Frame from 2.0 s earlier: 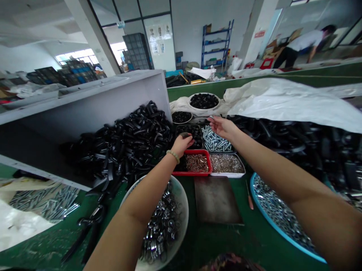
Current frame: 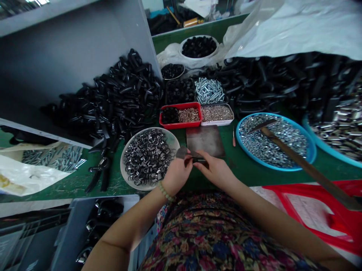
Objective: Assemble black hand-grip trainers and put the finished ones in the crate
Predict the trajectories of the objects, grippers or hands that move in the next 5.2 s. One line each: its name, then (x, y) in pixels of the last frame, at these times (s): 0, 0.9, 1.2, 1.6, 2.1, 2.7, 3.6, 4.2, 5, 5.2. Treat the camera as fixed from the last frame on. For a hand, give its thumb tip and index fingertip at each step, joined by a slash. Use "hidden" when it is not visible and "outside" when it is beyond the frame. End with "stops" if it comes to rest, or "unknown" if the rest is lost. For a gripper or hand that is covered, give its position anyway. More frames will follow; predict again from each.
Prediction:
black adjustment knob: (191, 158) (211, 156) (283, 154) (286, 157) (235, 161) (228, 155) (229, 152) (222, 155) (226, 165) (223, 163)
silver bolt: (197, 160) (209, 150) (282, 147) (284, 151) (231, 153) (224, 150) (224, 143) (217, 148) (220, 162) (218, 159)
small silver nut: hidden hidden hidden (260, 137) (230, 148) (227, 145) (222, 141) (216, 145) hidden hidden
black slotted grip handle: hidden hidden hidden hidden hidden hidden (143, 101) (203, 154) (208, 158) (206, 156)
left hand: (193, 160)/(193, 156) (209, 152)/(205, 145) (261, 141)/(262, 140) (261, 140)/(263, 141) (232, 149)/(231, 144) (212, 146)/(224, 155) (157, 104)/(154, 100) (216, 143)/(209, 140) (225, 169)/(217, 157) (222, 163)/(212, 152)
right hand: (196, 164)/(196, 151) (219, 165)/(209, 157) (285, 155)/(287, 146) (287, 158)/(285, 153) (241, 165)/(233, 159) (232, 154)/(229, 151) (230, 154)/(226, 149) (225, 158)/(219, 153) (230, 166)/(228, 157) (226, 164)/(223, 156)

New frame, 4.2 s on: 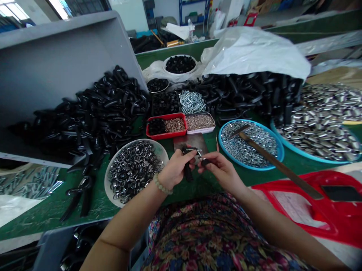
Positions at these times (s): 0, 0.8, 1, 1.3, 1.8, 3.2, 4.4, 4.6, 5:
wooden-handled hammer: (272, 160) (272, 160) (272, 160) (272, 160) (272, 160) (244, 134) (270, 150) stops
black adjustment knob: (204, 162) (208, 171) (205, 169) (196, 161) hidden hidden (180, 135) (176, 136) (174, 140)
silver bolt: (200, 155) (202, 169) (201, 166) hidden hidden hidden hidden hidden hidden
black slotted grip handle: (187, 162) (192, 165) (190, 164) (187, 158) (189, 151) (192, 152) (190, 142) (188, 144) (187, 147)
left hand: (198, 151)/(192, 148) (207, 175)/(200, 164) (204, 169)/(196, 159) (193, 161)/(191, 153) (190, 159)/(194, 150) (192, 159)/(191, 149) (181, 134)/(192, 134) (189, 135)/(187, 134) (194, 144)/(183, 137)
right hand: (207, 164)/(202, 159) (210, 172)/(209, 163) (207, 170)/(205, 163) (196, 162)/(199, 159) (171, 124)/(171, 125) (235, 137)/(239, 132) (275, 129)/(272, 129) (307, 128)/(303, 130) (280, 121)/(285, 118)

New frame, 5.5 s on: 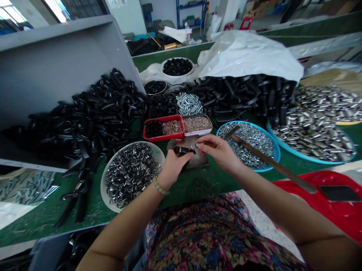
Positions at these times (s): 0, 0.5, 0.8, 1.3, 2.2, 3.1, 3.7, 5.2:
black slotted grip handle: (182, 152) (185, 156) (187, 155) (186, 155) (195, 167) (189, 178) (190, 156) (190, 156)
steel coil spring: (197, 145) (196, 150) (196, 150) (184, 142) (189, 142) (194, 150) stops
black hooked grip handle: hidden hidden hidden hidden (242, 119) (207, 181) (193, 147) (190, 145)
left hand: (192, 152)/(181, 141) (193, 158)/(186, 140) (195, 157)/(189, 139) (194, 147)/(191, 146) (193, 147)/(191, 153) (197, 156)/(192, 161) (181, 149)/(185, 151) (185, 148)/(188, 139)
right hand: (199, 147)/(198, 143) (197, 150)/(195, 149) (198, 147)/(198, 150) (249, 109)/(245, 105) (251, 106)/(240, 113) (200, 147)/(201, 159) (175, 127)/(176, 129) (198, 146)/(200, 147)

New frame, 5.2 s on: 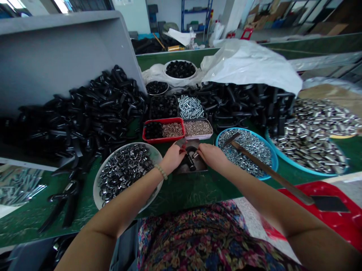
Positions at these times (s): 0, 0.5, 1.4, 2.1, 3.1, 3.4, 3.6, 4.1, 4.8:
wooden-handled hammer: (264, 167) (264, 167) (232, 154) (276, 170) (257, 163) stops
steel coil spring: (195, 155) (195, 155) (194, 156) (195, 156) (191, 151) (191, 151) (191, 151) (191, 151) (186, 149)
black hooked grip handle: (189, 149) (186, 148) (188, 152) (181, 152) (180, 159) stops
left hand: (185, 152)/(188, 144) (185, 151)/(191, 141) (184, 164)/(189, 156) (180, 164)/(189, 157) (192, 122)/(192, 126) (191, 121)/(192, 124) (190, 122)/(192, 125) (186, 135)/(189, 134) (181, 151)/(182, 147)
right hand: (198, 151)/(200, 152) (192, 175)/(186, 144) (225, 153)/(221, 146) (230, 151)/(226, 144) (196, 127)/(196, 127) (199, 126)/(196, 127) (202, 125)/(197, 124) (199, 142)/(199, 143) (190, 144)/(189, 145)

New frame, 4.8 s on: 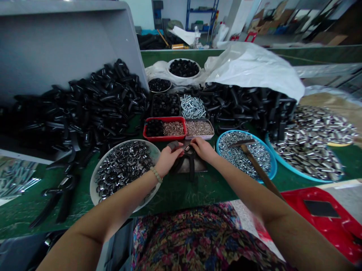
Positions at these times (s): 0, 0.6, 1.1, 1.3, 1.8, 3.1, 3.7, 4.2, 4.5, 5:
wooden-handled hammer: (258, 167) (258, 167) (258, 167) (258, 167) (258, 167) (209, 153) (215, 150) (204, 156) (225, 158) (225, 160)
black hooked grip handle: (179, 160) (181, 157) (181, 157) (182, 157) (183, 154) (184, 157) (184, 157) (182, 163) (182, 163) (185, 160)
left hand: (182, 150)/(183, 147) (187, 153)/(184, 154) (185, 153)/(183, 154) (185, 153)/(183, 154) (186, 156)/(185, 154) (186, 165)/(188, 158) (187, 165)/(188, 160) (192, 126)/(190, 127) (198, 126)/(196, 127) (191, 152)/(190, 152)
right hand: (191, 144)/(190, 145) (192, 144)/(190, 145) (191, 144)/(190, 145) (191, 147)/(189, 147) (212, 147)/(209, 138) (211, 158)/(206, 146) (207, 151)/(204, 139) (206, 162)/(201, 149) (222, 159)/(219, 147) (222, 161)/(219, 152)

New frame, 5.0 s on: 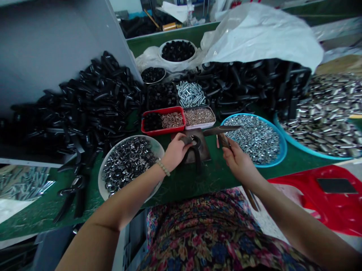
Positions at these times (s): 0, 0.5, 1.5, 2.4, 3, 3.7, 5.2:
wooden-handled hammer: (227, 148) (227, 149) (202, 150) (266, 164) stops
black hooked grip handle: (186, 151) (189, 144) (184, 154) (204, 150) (208, 151) hidden hidden
left hand: (191, 142)/(191, 142) (192, 146)/(190, 145) (181, 166)/(184, 157) (159, 142)/(159, 135) (180, 156)/(180, 146) unknown
right hand: (224, 149)/(221, 139) (222, 151)/(220, 140) (210, 156)/(204, 143) (200, 149)/(204, 149) (204, 153)/(202, 152) (194, 97)/(200, 103) (204, 137)/(202, 133)

